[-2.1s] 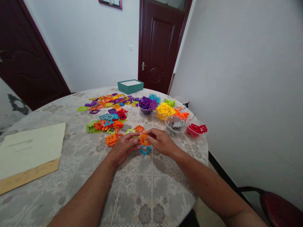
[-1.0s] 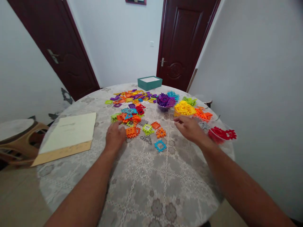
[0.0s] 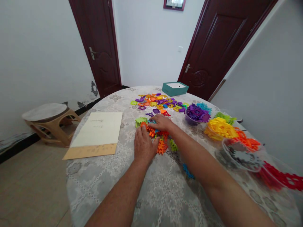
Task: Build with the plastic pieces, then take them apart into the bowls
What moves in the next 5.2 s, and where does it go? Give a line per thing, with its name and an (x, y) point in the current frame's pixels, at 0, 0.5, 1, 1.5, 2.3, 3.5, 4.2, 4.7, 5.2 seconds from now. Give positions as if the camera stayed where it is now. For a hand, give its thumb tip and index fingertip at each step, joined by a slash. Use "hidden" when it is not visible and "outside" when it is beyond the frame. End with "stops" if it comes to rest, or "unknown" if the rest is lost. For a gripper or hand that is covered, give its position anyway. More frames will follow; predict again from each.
pile of mixed-color plastic pieces: (155, 129) (168, 147) (172, 152) (176, 151) (180, 155) (178, 159) (181, 164) stops
left hand: (156, 137)/(145, 125) (164, 145)/(164, 137) (160, 142)/(163, 136) (169, 149)/(168, 141) (166, 156)/(167, 154) (166, 147)/(166, 147) (182, 156)/(181, 145) (165, 139)/(163, 137) (162, 137)/(161, 134)
right hand: (149, 126)/(150, 121) (172, 143)/(168, 139) (189, 153)/(184, 150) (191, 154)/(187, 150) (201, 146)/(198, 140) (194, 157)/(187, 151) (191, 151)/(189, 155) (202, 146)/(196, 143) (190, 157)/(189, 148)

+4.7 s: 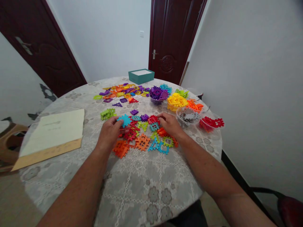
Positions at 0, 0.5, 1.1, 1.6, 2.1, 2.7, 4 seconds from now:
bunch of blue plastic pieces: (125, 120) (123, 119) (134, 124) (137, 126) (136, 123) (143, 129) (129, 123)
blue square frame piece: (163, 148) (163, 148) (163, 148) (163, 148) (163, 150) (144, 130) hidden
left hand: (125, 121)/(124, 120) (122, 120)/(122, 118) (133, 126)/(134, 120) (137, 127)/(138, 121) (134, 125)/(134, 119) (139, 130)/(139, 123) (127, 125)/(128, 117)
right hand: (160, 119)/(156, 118) (154, 131)/(152, 125) (153, 124)/(150, 122) (154, 130)/(148, 129) (165, 155)/(166, 155) (147, 127)/(148, 130) (159, 150)/(158, 145)

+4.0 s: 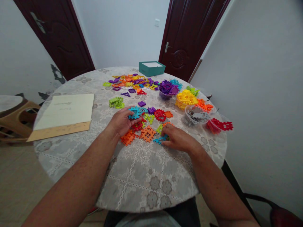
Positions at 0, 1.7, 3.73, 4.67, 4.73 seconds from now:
bunch of blue plastic pieces: (136, 113) (150, 123) (176, 82) hidden hidden
left hand: (136, 114)/(136, 107) (150, 125)/(153, 115) (118, 109)/(119, 108) (122, 111)/(124, 108) (122, 111)/(124, 108)
right hand: (164, 143)/(163, 138) (153, 126)/(154, 117) (190, 76)/(187, 74) (159, 120)/(159, 110) (158, 121)/(158, 111)

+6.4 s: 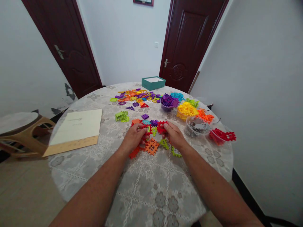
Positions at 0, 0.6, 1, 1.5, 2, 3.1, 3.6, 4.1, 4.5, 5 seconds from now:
bunch of red plastic pieces: (162, 127) (151, 129) (141, 123) (140, 125) (148, 133) (134, 124) (142, 127) (146, 130) (149, 132) (152, 130)
left hand: (148, 129)/(147, 128) (153, 132)/(151, 127) (143, 125)/(141, 120) (142, 126)/(141, 122) (150, 136)/(151, 129) (133, 126)/(132, 121) (143, 130)/(143, 124) (148, 135)/(149, 125) (151, 135)/(151, 127) (153, 135)/(152, 124)
right hand: (162, 124)/(160, 128) (159, 130)/(155, 128) (161, 133)/(162, 131) (163, 128)/(163, 133) (154, 134)/(153, 128) (150, 134)/(148, 133) (158, 130)/(154, 127) (153, 131)/(153, 126) (154, 131)/(152, 127) (151, 133)/(152, 122)

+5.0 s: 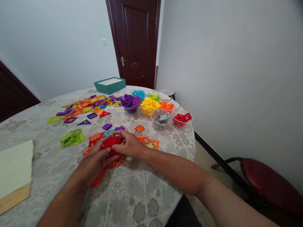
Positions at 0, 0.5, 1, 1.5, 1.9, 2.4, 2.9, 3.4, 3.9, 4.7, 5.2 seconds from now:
bunch of red plastic pieces: (112, 144) (168, 108) (181, 116) (181, 120) stops
bunch of small red plastic pieces: hidden (106, 156) (106, 156) (106, 156) (107, 157) (114, 141) (110, 144) (101, 153) (84, 149) (84, 151) (95, 150)
left hand: (115, 149)/(113, 136) (77, 142)/(76, 139) (63, 149)/(59, 146) (61, 151)/(59, 147) (71, 149)/(72, 146) (98, 153)/(94, 151) (94, 149)/(94, 155) (95, 152)/(99, 149) (85, 149)/(82, 143) (81, 151)/(78, 144) (90, 146)/(92, 142)
right hand: (113, 148)/(112, 134) (168, 109)/(169, 100) (183, 110)/(183, 106) (151, 125)/(148, 124) (105, 163)/(104, 155) (113, 149)/(107, 138) (111, 151)/(102, 139) (105, 160)/(92, 147) (111, 147)/(103, 142) (110, 143)/(109, 143) (116, 136)/(115, 134)

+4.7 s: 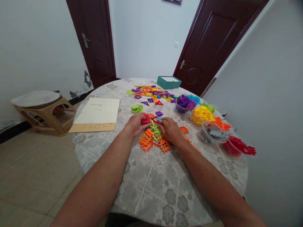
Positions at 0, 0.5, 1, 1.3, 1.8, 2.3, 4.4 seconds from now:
bunch of small red plastic pieces: (145, 120) (151, 124) (154, 123) (142, 117) (140, 116) (144, 118) (234, 141)
left hand: (147, 119)/(146, 113) (153, 119)/(154, 117) (156, 126)/(158, 119) (143, 117)/(142, 112) (140, 113)/(139, 112) (143, 113)/(143, 112) (142, 111)/(142, 111)
right hand: (161, 125)/(160, 125) (172, 122)/(170, 120) (162, 130)/(157, 126) (172, 125)/(167, 122) (157, 123)/(155, 121) (159, 121)/(158, 121) (247, 141)/(241, 138)

